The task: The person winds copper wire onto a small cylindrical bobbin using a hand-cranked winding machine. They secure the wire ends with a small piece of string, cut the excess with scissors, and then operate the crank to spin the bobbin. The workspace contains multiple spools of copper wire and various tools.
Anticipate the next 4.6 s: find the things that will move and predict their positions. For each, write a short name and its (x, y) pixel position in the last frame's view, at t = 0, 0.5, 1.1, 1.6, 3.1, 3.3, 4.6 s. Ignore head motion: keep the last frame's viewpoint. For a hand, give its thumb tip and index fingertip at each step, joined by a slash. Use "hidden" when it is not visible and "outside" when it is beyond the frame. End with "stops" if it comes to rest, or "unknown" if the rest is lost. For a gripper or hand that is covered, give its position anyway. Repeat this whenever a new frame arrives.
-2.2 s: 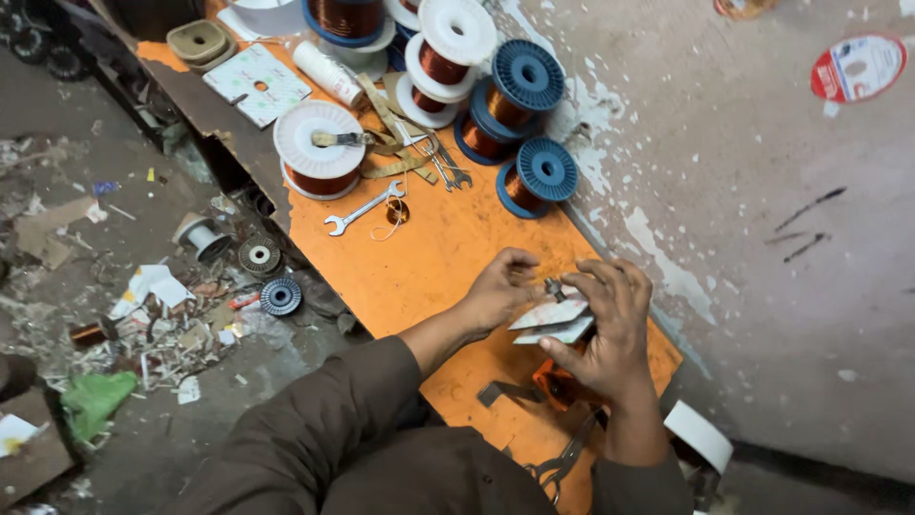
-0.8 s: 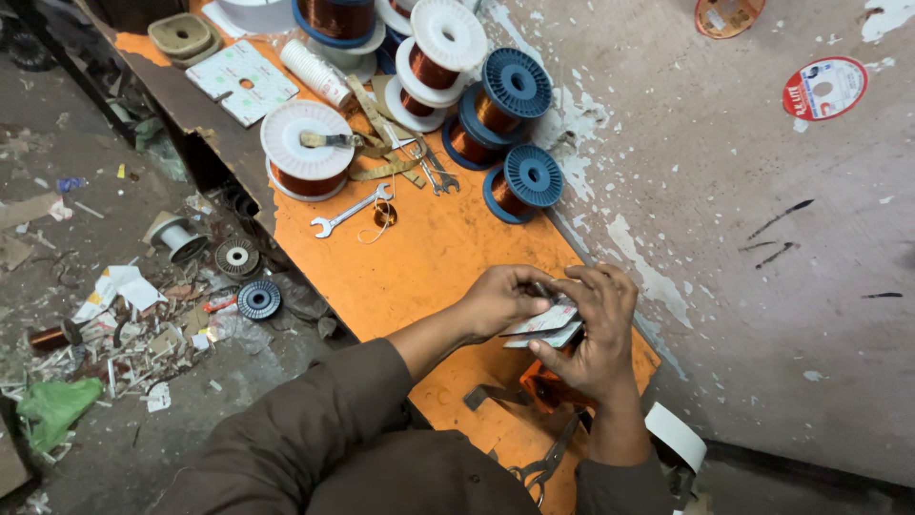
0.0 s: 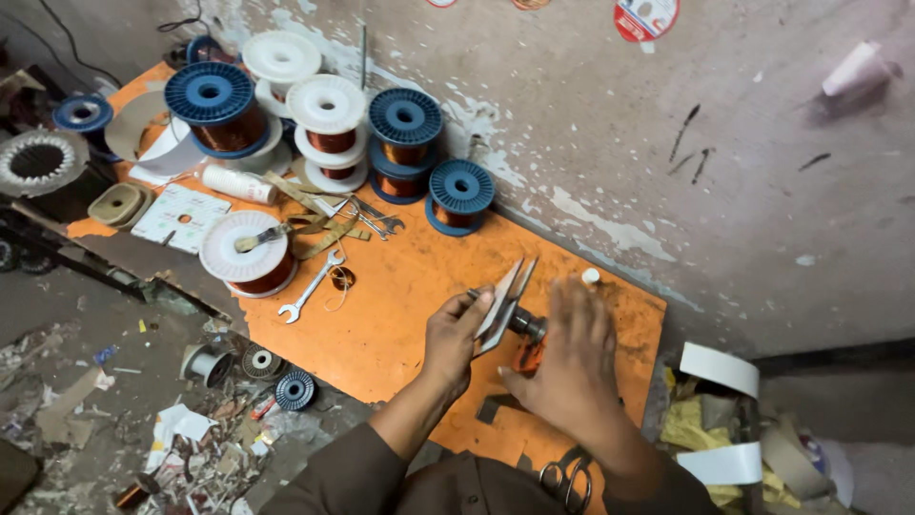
left hand: (485, 298)/(490, 301) (472, 296)/(479, 304) (471, 302)/(479, 300) (443, 404)/(449, 401) (473, 303)/(471, 300) (468, 289)/(467, 284) outside
right hand: (501, 361)/(555, 278) (519, 348)/(533, 344) (517, 349)/(537, 312) (489, 438)/(476, 442) (531, 351)/(513, 337) (516, 371)/(496, 355) (449, 425)/(449, 406)

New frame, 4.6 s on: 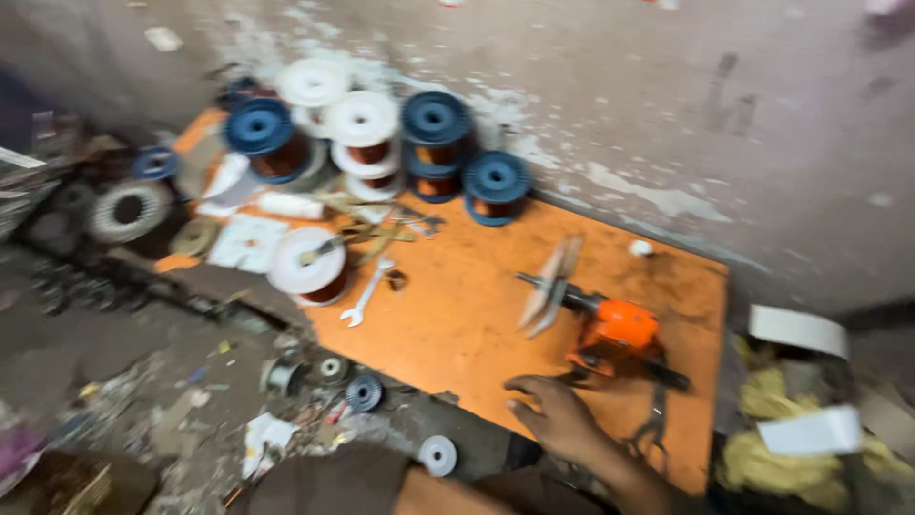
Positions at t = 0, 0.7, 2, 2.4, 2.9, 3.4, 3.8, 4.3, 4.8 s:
bobbin former with two white square plates: (549, 288) (549, 288) (553, 284) (552, 286) (552, 288) (553, 287) (554, 288) (552, 287) (571, 292)
orange winding machine crank with black grip: (661, 372) (660, 373) (676, 332) (690, 299) (671, 345) (645, 395) (658, 378) (673, 410) (764, 353)
left hand: outside (504, 378)/(519, 386) (503, 384)/(512, 389) (504, 384)/(512, 391) (503, 384)/(511, 390) (501, 384)/(509, 390) (499, 383)/(509, 390) (496, 382)/(507, 388) (500, 396)/(508, 398)
right hand: (514, 406)/(513, 389) (645, 405)/(660, 365) (687, 357)/(679, 335) (700, 334)/(702, 325) (686, 360)/(684, 357) (690, 420)/(678, 399) (674, 401)/(671, 378) (712, 422)/(693, 395) (808, 368)/(789, 370)

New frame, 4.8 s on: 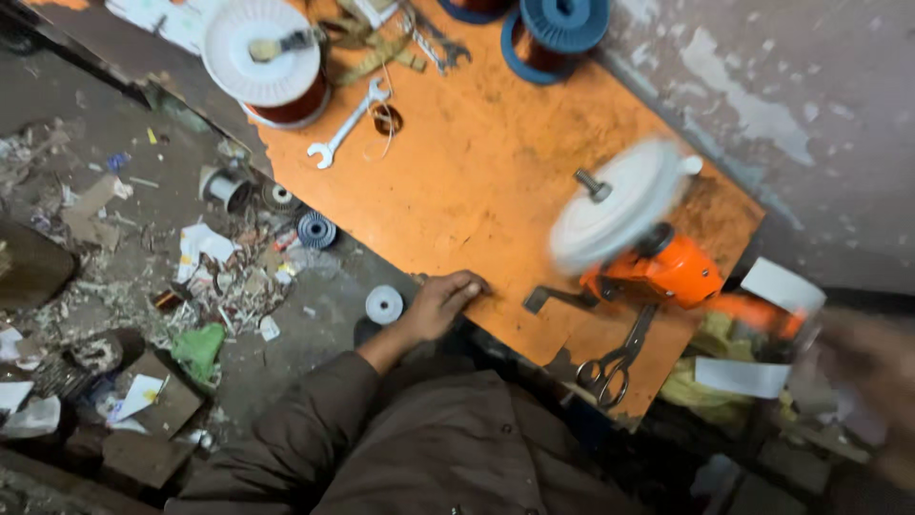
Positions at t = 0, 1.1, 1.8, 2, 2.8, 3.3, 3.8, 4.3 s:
bobbin former with two white square plates: (618, 206) (627, 220) (612, 218) (615, 219) (597, 206) (599, 195) stops
orange winding machine crank with black grip: (772, 320) (652, 370) (699, 330) (732, 378) (716, 357) (756, 256) (653, 312) (682, 354)
right hand: (794, 339)/(770, 332) (680, 394)/(672, 365) (698, 328)/(704, 320) (702, 372)/(701, 352) (713, 389)/(696, 362) (762, 303)/(747, 278) (662, 348)/(652, 319) (710, 382)/(691, 360)

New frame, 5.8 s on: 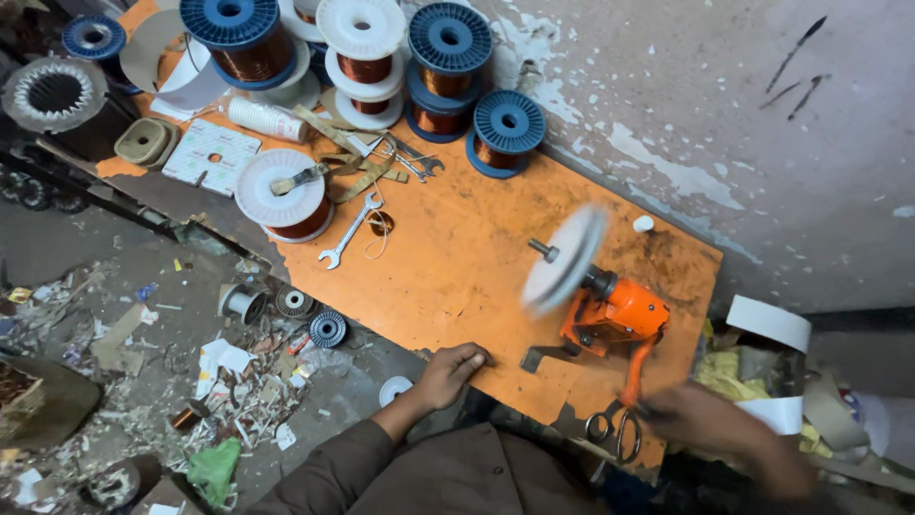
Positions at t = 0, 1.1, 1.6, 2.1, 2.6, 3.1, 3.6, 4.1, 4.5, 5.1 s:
orange winding machine crank with black grip: (632, 393) (649, 347) (654, 389) (722, 296) (660, 336) (654, 393) (718, 303) (655, 333) (644, 348) (712, 336)
right hand: (673, 414)/(658, 393) (662, 367)/(647, 341) (701, 411)/(678, 390) (717, 339)/(709, 312) (663, 357)/(664, 342) (690, 403)/(679, 387) (729, 333)/(718, 327) (658, 362)/(660, 343) (658, 364)/(658, 349) (724, 368)/(710, 352)

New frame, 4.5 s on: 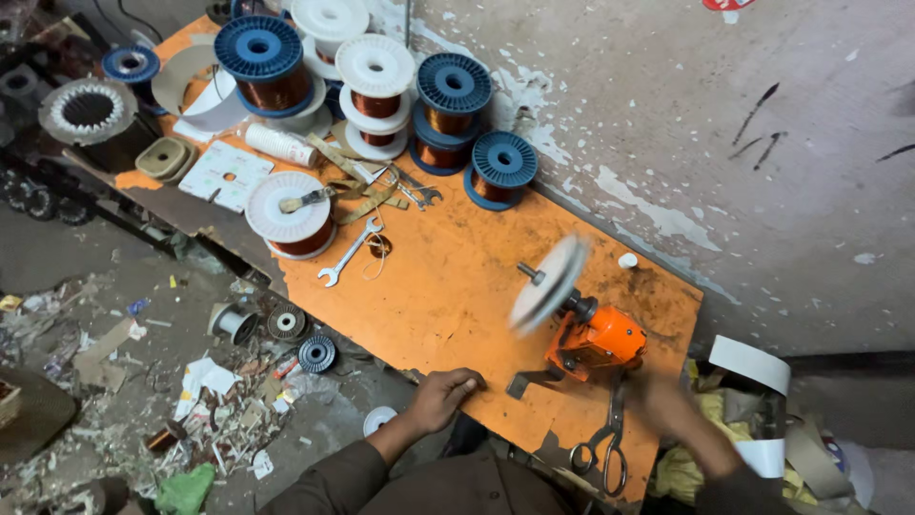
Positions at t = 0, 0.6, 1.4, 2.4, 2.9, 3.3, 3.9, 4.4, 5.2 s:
orange winding machine crank with black grip: (629, 383) (693, 372) (661, 326) (696, 358) (636, 379) (631, 390) (657, 331) (618, 430) (694, 372)
right hand: (642, 399)/(642, 385) (704, 404)/(691, 387) (664, 371)/(662, 351) (700, 389)/(686, 375) (655, 392)/(651, 387) (646, 403)/(649, 398) (664, 378)/(658, 356) (663, 448)/(647, 432) (701, 400)/(692, 389)

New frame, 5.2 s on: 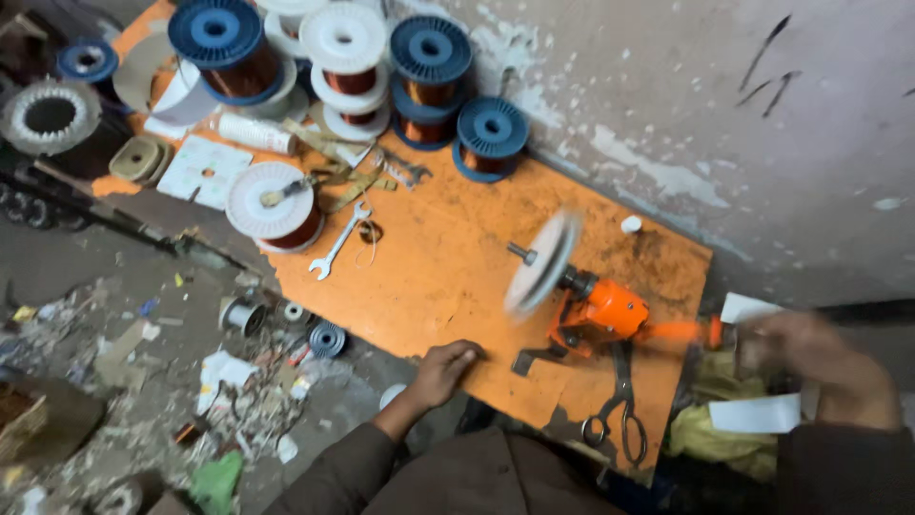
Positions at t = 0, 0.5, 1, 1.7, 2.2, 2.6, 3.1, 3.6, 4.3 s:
orange winding machine crank with black grip: (703, 333) (642, 347) (675, 377) (675, 376) (684, 286) (675, 286) (622, 360) (682, 369) (671, 378)
right hand: (712, 361)/(702, 350) (654, 353)/(657, 348) (696, 376)/(676, 374) (711, 414)/(681, 396) (698, 320)/(683, 305) (698, 307)/(699, 288) (650, 377)/(648, 366) (709, 408)/(676, 388) (702, 401)/(681, 377)

